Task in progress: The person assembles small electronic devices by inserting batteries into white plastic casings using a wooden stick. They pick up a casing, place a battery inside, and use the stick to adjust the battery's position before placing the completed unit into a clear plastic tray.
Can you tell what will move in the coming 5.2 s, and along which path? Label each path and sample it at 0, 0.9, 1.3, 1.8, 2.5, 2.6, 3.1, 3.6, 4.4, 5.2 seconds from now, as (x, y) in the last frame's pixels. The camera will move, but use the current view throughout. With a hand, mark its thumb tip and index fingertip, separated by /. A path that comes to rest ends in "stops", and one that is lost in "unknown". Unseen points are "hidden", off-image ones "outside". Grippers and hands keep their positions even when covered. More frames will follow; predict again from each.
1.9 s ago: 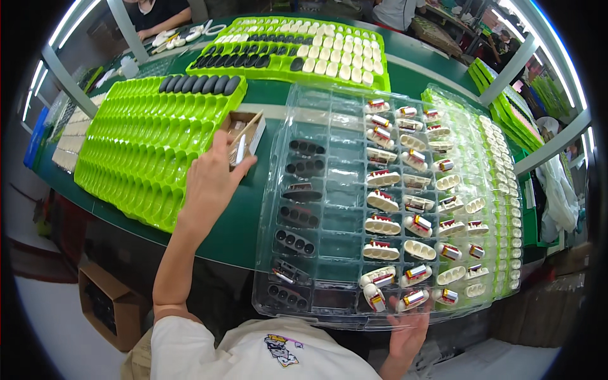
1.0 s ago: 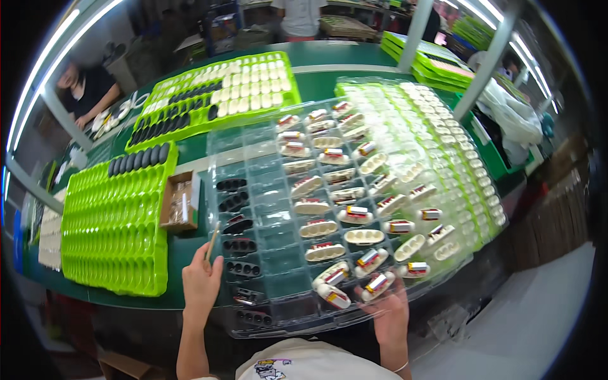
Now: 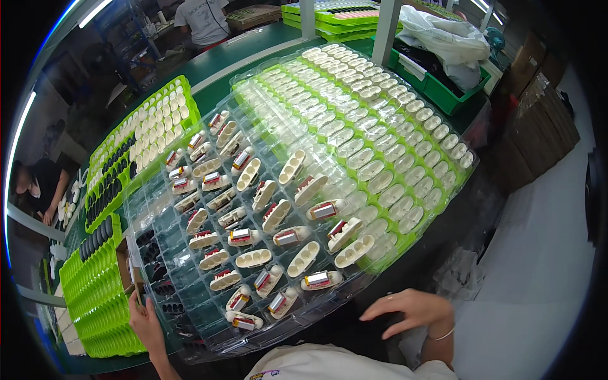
wooden stick: (136, 287) (131, 270) (234, 229) (251, 290) (249, 278) (235, 264) (219, 255) (221, 258) (224, 266) (176, 235)
white oval case lid: hidden (368, 85) (257, 226) (283, 302) (291, 305) (284, 297) (240, 275) (235, 280) (247, 275) (258, 282)
left hand: (146, 301)/(136, 292) (146, 283)/(142, 272) (250, 255)/(234, 230) (273, 311)/(280, 301) (271, 305)/(268, 298) (255, 291)/(252, 282) (230, 271)/(239, 270) (222, 271)/(242, 271) (240, 296)/(240, 271) (201, 266)/(203, 255)
right hand: (381, 330)/(367, 311) (372, 87)/(375, 87) (268, 230)/(271, 219) (290, 304)/(284, 268) (303, 311)/(286, 266) (293, 306)/(279, 259) (239, 300)/(241, 246) (235, 313)/(231, 249) (249, 275)/(248, 239) (260, 280)/(259, 243)

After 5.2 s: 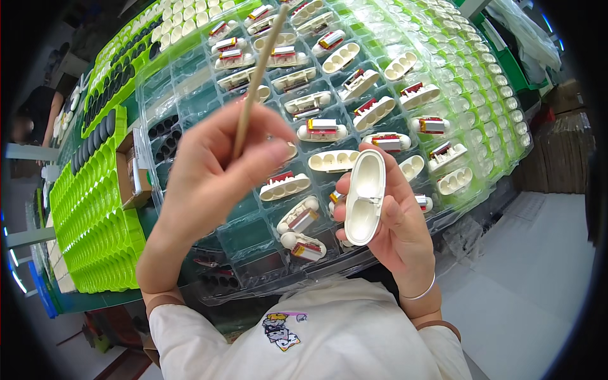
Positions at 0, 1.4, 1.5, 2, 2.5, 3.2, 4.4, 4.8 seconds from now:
wooden stick: (250, 100) (289, 155) (288, 152) (311, 251) (302, 247) (292, 244) (297, 137) (295, 153)
white oval case lid: (365, 197) (359, 183) (360, 183) (368, 190) (371, 185) (404, 187) (364, 190) (370, 187)
white casing insert with battery: (303, 247) (303, 247) (303, 247) (303, 247) (303, 247) (318, 248) (323, 159) (332, 177)
left hand: (292, 160)/(294, 142) (307, 176)/(321, 184) (311, 182)/(323, 186) (326, 232)/(349, 213) (306, 203)/(330, 162) (295, 252)/(307, 233) (314, 164)/(317, 125) (325, 205)/(323, 145)
right hand: (391, 193)/(362, 142) (418, 177)/(385, 178) (411, 181)/(385, 177) (387, 199)/(378, 137) (388, 201)/(384, 137) (423, 191)/(415, 145) (359, 208)/(369, 147) (360, 203)/(377, 145)

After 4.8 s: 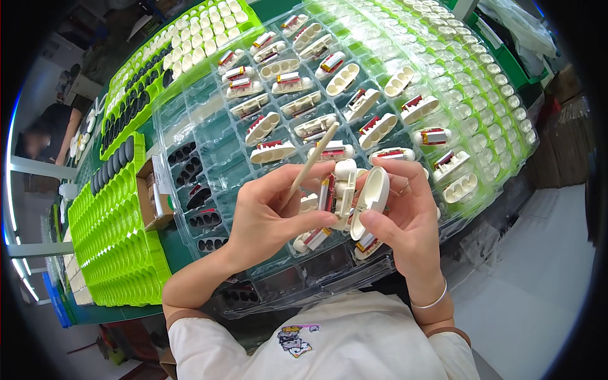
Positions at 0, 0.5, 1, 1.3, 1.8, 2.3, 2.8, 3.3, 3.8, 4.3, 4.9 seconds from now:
wooden stick: (302, 175) (302, 179) (308, 185) (305, 183) (304, 195) (309, 192) (315, 207) (324, 207) (136, 194) (143, 187) (123, 183)
white oval case lid: (371, 202) (370, 206) (367, 204) (363, 203) (360, 216) (364, 209) (360, 212) (364, 212) (381, 199) (366, 202) (357, 195)
white casing insert with battery: (338, 195) (339, 198) (342, 202) (340, 202) (342, 213) (344, 209) (340, 212) (341, 214) (364, 200) (349, 204) (343, 194)
left hand: (332, 221)/(327, 166) (333, 225)/(327, 170) (336, 232)/(331, 175) (334, 232)/(330, 176) (336, 245)/(335, 185) (345, 240)/(337, 173) (337, 235)/(336, 176) (345, 229)/(343, 176) (147, 197)/(143, 198) (153, 195)/(149, 196) (131, 185)/(125, 186)
right hand: (363, 218)/(376, 162) (360, 219)/(374, 166) (353, 221)/(369, 168) (351, 224)/(363, 168) (347, 235)/(356, 179) (363, 202)/(358, 163) (364, 206)/(359, 161) (381, 200)/(358, 163) (388, 179)/(377, 156) (371, 183)/(360, 159) (367, 174)/(354, 158)

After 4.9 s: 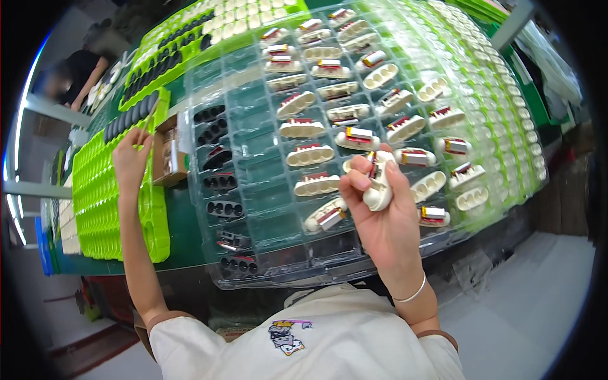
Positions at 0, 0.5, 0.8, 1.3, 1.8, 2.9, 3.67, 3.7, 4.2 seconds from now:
wooden stick: (143, 131) (363, 177) (356, 167) (351, 186) (351, 191) (353, 193) (368, 218) (369, 220) (397, 247)
white oval case lid: (382, 183) (398, 188) (398, 185) (388, 189) (391, 179) (458, 195) (454, 193) (452, 192) (444, 186)
white casing insert with battery: (373, 176) (392, 176) (390, 174) (382, 177) (380, 176) (453, 188) (448, 187) (446, 186) (439, 178)
left hand: (150, 135)/(145, 134) (364, 203)/(358, 202) (367, 200)/(360, 197) (373, 205)/(359, 187) (377, 206)/(363, 182) (365, 202)/(372, 184) (331, 218)/(333, 205) (336, 232)/(340, 217) (382, 260)/(371, 251)
right hand: (395, 165)/(385, 148) (410, 168)/(409, 150) (406, 170)/(410, 150) (395, 176)/(398, 157) (390, 177)/(391, 158) (469, 182)/(464, 163) (466, 178)/(460, 164) (465, 178)/(459, 163) (460, 175)/(456, 153)

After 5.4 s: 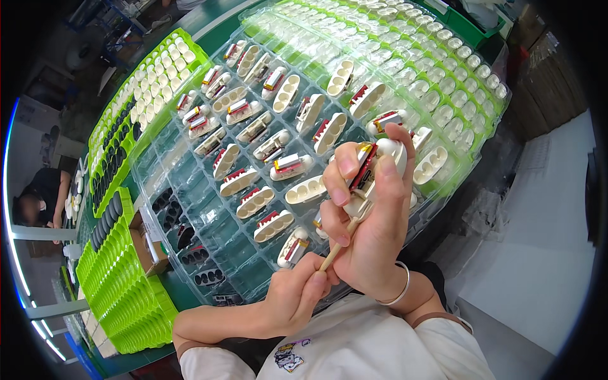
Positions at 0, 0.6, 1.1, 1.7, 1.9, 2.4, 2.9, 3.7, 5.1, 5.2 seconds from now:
wooden stick: (334, 253) (333, 257) (330, 259) (331, 259) (319, 266) (244, 214) (224, 208) stops
white oval case lid: (380, 180) (377, 184) (365, 194) (369, 194) (381, 191) (330, 230) (322, 211) (328, 215) (306, 206) (305, 203)
white casing insert with battery: (366, 172) (364, 175) (351, 185) (355, 183) (366, 178) (310, 215) (303, 201) (311, 200) (312, 225) (310, 225)
left hand: (321, 273)/(331, 276) (323, 274)/(330, 278) (324, 272)/(327, 279) (324, 274)/(329, 281) (309, 282)/(315, 284) (295, 235)/(290, 202) (291, 224)/(278, 196) (282, 219)/(276, 188) (277, 210)/(278, 191) (273, 206)/(276, 190)
right hand: (400, 148)/(384, 117) (409, 152)/(384, 120) (401, 164)/(370, 141) (422, 166)/(374, 132) (422, 171)/(390, 120) (315, 239)/(318, 171) (311, 230)/(316, 192) (319, 236)/(328, 198) (311, 239)/(322, 172) (311, 241)/(323, 173)

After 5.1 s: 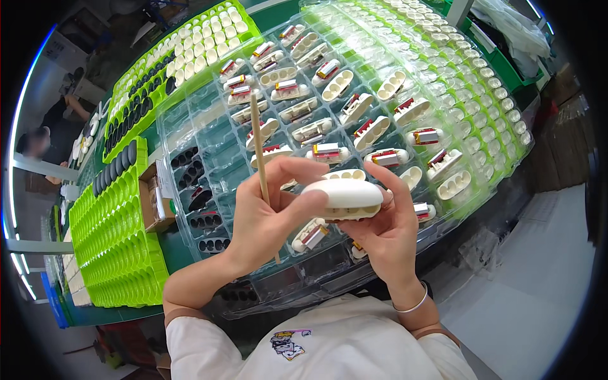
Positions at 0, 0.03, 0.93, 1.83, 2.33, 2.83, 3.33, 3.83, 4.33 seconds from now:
wooden stick: (263, 176) (262, 174) (257, 173) (213, 129) (259, 155) (278, 162) (321, 237) (315, 229) (292, 201)
white oval case lid: (342, 194) (342, 190) (326, 218) (323, 244) (330, 215) (340, 238) (329, 253) (324, 265) (324, 265)
white casing insert with battery: (347, 212) (345, 211) (343, 237) (343, 259) (345, 237) (348, 251) hidden hidden hidden
white casing insert with battery: (311, 236) (311, 236) (311, 236) (311, 236) (311, 236) (311, 236) (311, 233) (311, 230) (308, 223)
left hand: (319, 188)/(322, 172) (317, 184)/(320, 170) (310, 218)/(315, 187) (300, 184)/(288, 152) (291, 139)/(315, 170) (305, 203)/(306, 183) (314, 273)/(316, 241) (315, 255)/(307, 229) (307, 238)/(299, 219)
right hand: (342, 226)/(366, 165) (341, 227)/(367, 166) (352, 249)/(350, 182) (351, 269)/(335, 206) (349, 253)/(353, 176) (347, 251)/(348, 217) (342, 263)/(345, 234) (360, 254)/(360, 228) (474, 135)/(475, 125)

